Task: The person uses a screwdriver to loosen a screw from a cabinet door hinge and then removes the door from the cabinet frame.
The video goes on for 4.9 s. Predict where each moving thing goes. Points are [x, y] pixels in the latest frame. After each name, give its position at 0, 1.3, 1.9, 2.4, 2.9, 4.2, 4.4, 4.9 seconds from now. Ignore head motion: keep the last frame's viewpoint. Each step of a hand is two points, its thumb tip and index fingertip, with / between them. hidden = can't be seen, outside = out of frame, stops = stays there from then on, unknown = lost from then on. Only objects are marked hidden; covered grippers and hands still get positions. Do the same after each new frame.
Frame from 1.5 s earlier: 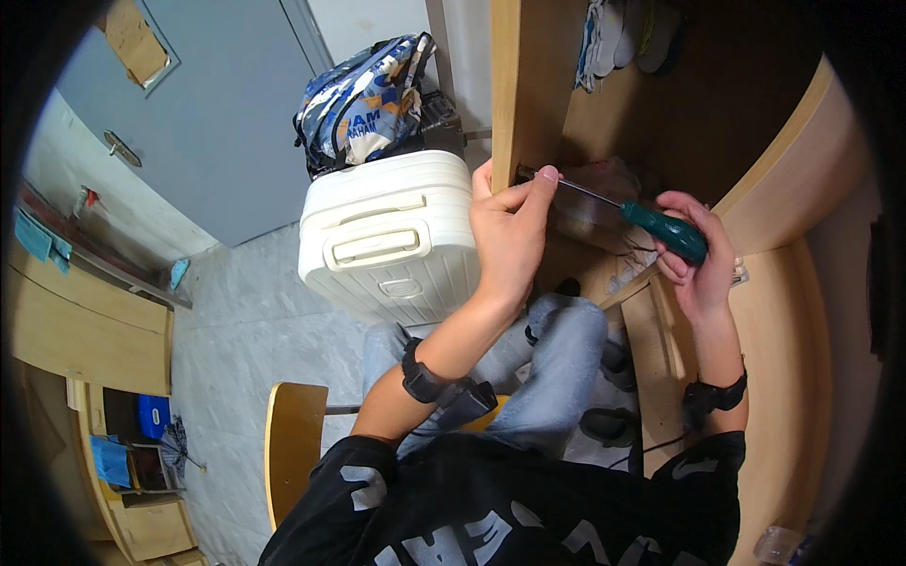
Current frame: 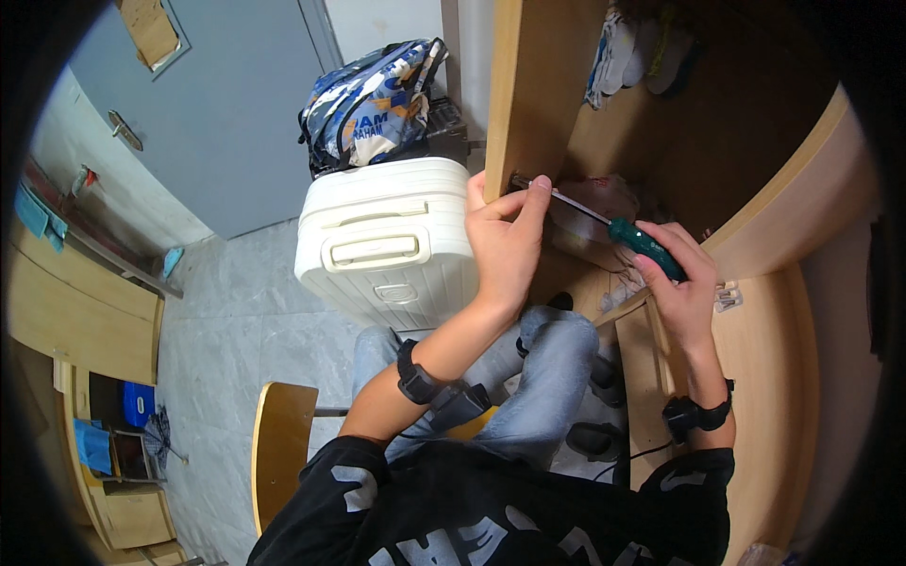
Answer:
green-handled screwdriver: [627, 235] [610, 227] [598, 243] [611, 231] [609, 235] [613, 237] [621, 234] [618, 223]
wooden cabinet door: [529, 113] [524, 98] [522, 91] [523, 98] stops
left hand: [549, 184]/[548, 194] [517, 172]/[522, 190] [504, 170]/[518, 186] [517, 173]/[524, 187] [517, 175]/[522, 188] [523, 179]/[532, 186] stops
right hand: [641, 257]/[644, 230] [658, 268]/[665, 252] [647, 254]/[621, 262] [649, 265]/[657, 239] [641, 256]/[634, 250] [653, 245]/[661, 221] [649, 258]/[668, 230] [660, 232]/[654, 228]

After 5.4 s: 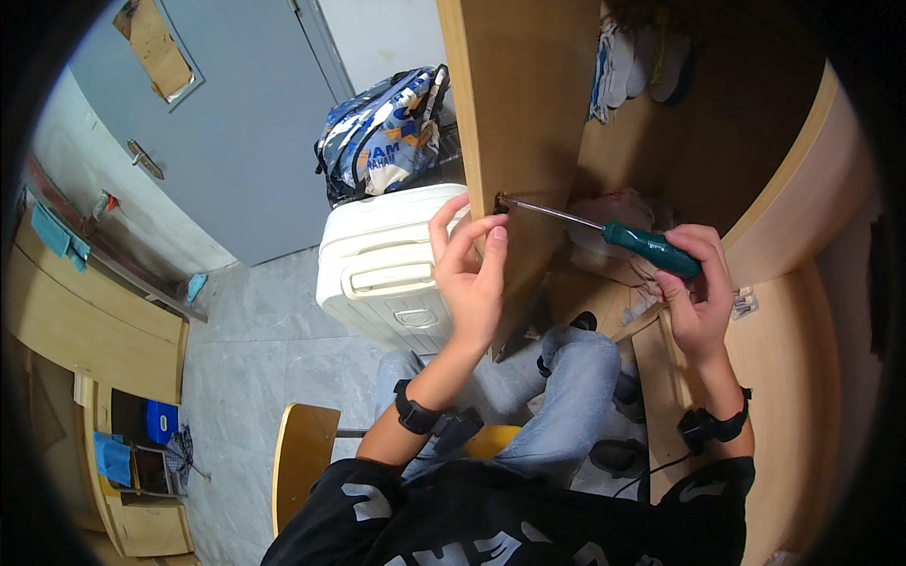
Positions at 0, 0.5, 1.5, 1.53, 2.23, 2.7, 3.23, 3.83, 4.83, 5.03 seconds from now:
green-handled screwdriver: [623, 236] [627, 238] [613, 241] [613, 241] [604, 242] [610, 237] [603, 249] [832, 262] stops
wooden cabinet door: [520, 125] [523, 136] [525, 112] [526, 111] [511, 119] [512, 109] [488, 69] stops
left hand: [501, 231]/[500, 212] [500, 215]/[507, 195] [494, 204]/[499, 190] [495, 203]/[499, 190] [491, 198]/[502, 181] [488, 202]/[489, 195] [488, 196]/[488, 188] [657, 317]/[659, 311] [693, 301]/[689, 298] [694, 297]/[691, 292]
right hand: [666, 268]/[671, 246] [663, 273]/[670, 240] [660, 260]/[654, 232] [659, 261]/[656, 230] [649, 288]/[646, 251] [649, 277]/[639, 261] [651, 287]/[644, 263] [849, 336]/[859, 274] [824, 299]/[836, 257] [822, 294]/[835, 251]

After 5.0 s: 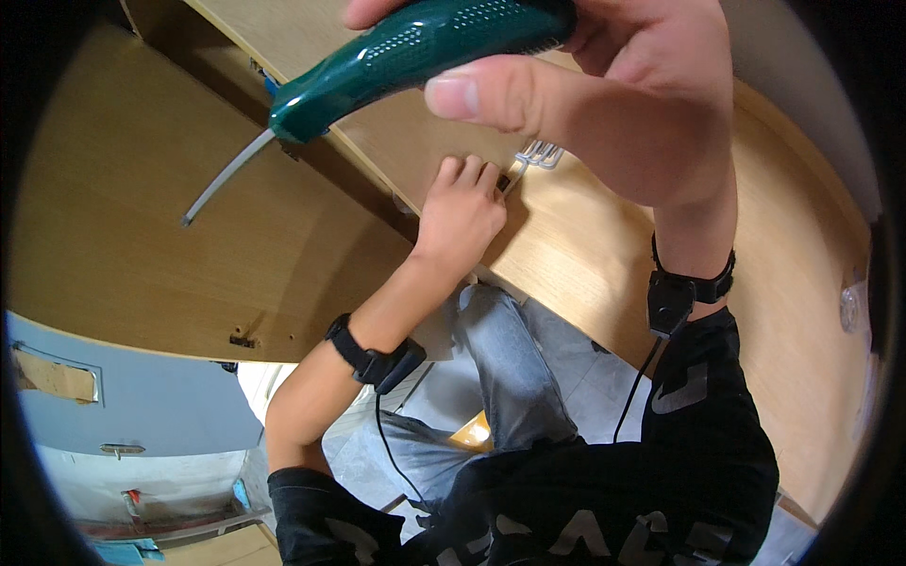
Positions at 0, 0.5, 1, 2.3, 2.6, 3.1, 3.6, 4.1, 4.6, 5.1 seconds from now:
green-handled screwdriver: [333, 92] [316, 231] [338, 290] [339, 308] [338, 310] [324, 330] [330, 309] [322, 313] [331, 317] [327, 305]
wooden cabinet door: [191, 226] [191, 226] [256, 249] [257, 245] [253, 253] [221, 265] [220, 269] [216, 268] [245, 256] [252, 254]
left hand: [488, 201]/[487, 197] [243, 375]/[230, 370] [275, 338]/[261, 325] [274, 337]/[262, 325] [278, 341]/[269, 331] [271, 340]/[269, 336] [274, 343]/[269, 336] [270, 346]/[267, 340] [279, 342]/[272, 334] [278, 339]/[272, 331]
right hand: [423, 120]/[359, 39] [323, 216]/[319, 197] [358, 264]/[354, 265] [370, 307]/[351, 284] [357, 304]/[351, 305] [357, 339]/[328, 313] [350, 277]/[365, 315] [379, 307]/[336, 292] [361, 320]/[339, 298] [353, 281]/[344, 275]

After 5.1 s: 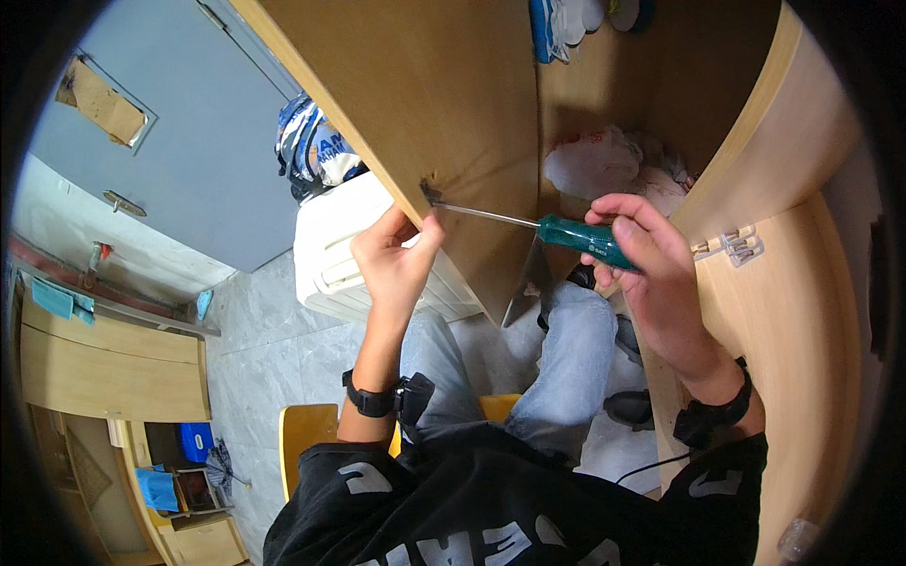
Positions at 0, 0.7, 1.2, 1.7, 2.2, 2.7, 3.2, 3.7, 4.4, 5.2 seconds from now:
small dark metal latch plate: [430, 194] [430, 194] [432, 194] [434, 207] [433, 207] [432, 203] [436, 208] [434, 205] [435, 206] [419, 219]
left hand: [431, 212]/[427, 197] [429, 211]/[422, 193] [433, 200]/[429, 188] [432, 207]/[424, 187] [438, 217]/[421, 188] [449, 209]/[417, 184] [445, 204]/[417, 183] [446, 210]/[429, 179] [450, 209]/[419, 179] [438, 212]/[413, 197]
right hand: [616, 236]/[595, 219] [597, 261]/[584, 230] [604, 237]/[587, 232] [605, 253]/[613, 210] [590, 237]/[587, 232] [587, 258]/[593, 220] [602, 265]/[614, 210] [613, 252]/[620, 206] [606, 258]/[610, 205] [593, 269]/[583, 220]

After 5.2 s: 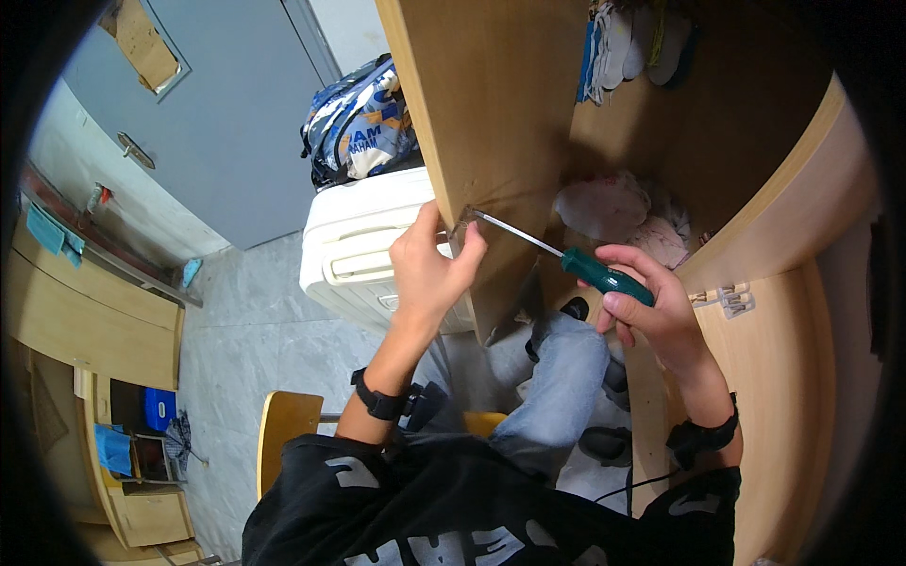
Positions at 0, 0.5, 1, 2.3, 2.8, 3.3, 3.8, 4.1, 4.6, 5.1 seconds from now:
green-handled screwdriver: [580, 265] [575, 272] [573, 250] [591, 269] [577, 287] [586, 276] [599, 263] [598, 258] [601, 261] [600, 268]
left hand: [475, 224]/[454, 204] [469, 227]/[445, 245] [453, 229]/[440, 233] [479, 237]/[469, 239] stops
right hand: [614, 298]/[607, 254] [607, 291]/[609, 262] [613, 282]/[641, 229] [619, 291]/[626, 262] [604, 285]/[602, 267] [606, 292]/[629, 260] [637, 285]/[642, 251] [628, 285]/[639, 236] [643, 285]/[648, 240] [644, 277]/[648, 237]

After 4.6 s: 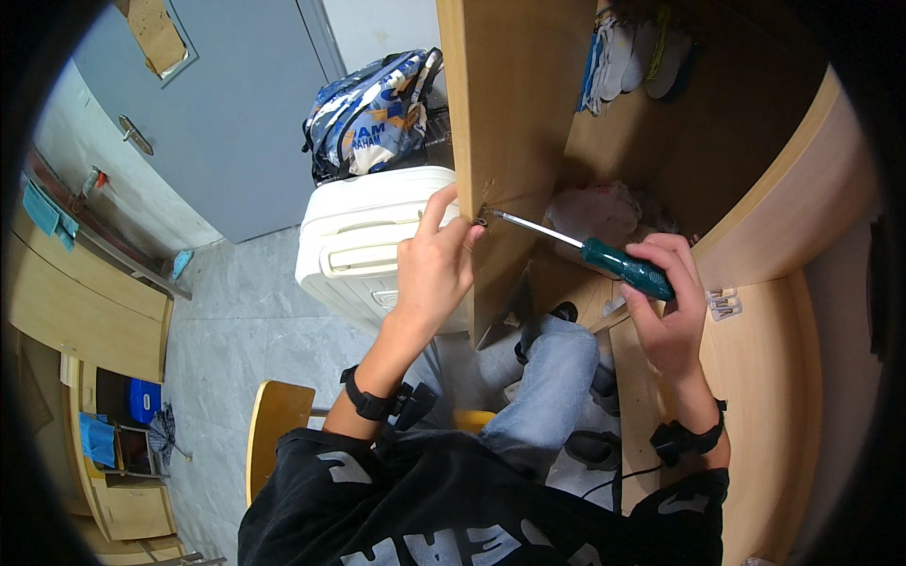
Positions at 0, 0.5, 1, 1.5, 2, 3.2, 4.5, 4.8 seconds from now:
green-handled screwdriver: [600, 256] [598, 263] [595, 269] [616, 278] [642, 300] [707, 313] [752, 380] [752, 380]
small dark metal latch plate: [481, 218] [483, 219] [484, 218] [498, 225] [494, 261] [521, 284] [605, 305] [603, 314]
wooden cabinet door: [518, 125] [518, 127] [520, 126] [527, 128] [553, 82] stops
left hand: [478, 228]/[468, 234] [481, 228]/[470, 232] [481, 229]/[473, 232] [496, 236]/[483, 243] [491, 277]/[481, 279] [522, 299]/[524, 295] [601, 318]/[601, 321] [597, 323]/[594, 327]
right hand: [638, 280]/[645, 237] [640, 272]/[643, 236] [627, 279]/[636, 235] [644, 306]/[660, 267] [673, 326]/[697, 295] [743, 316]/[764, 274] [713, 302]/[711, 300] [698, 305]/[696, 304]

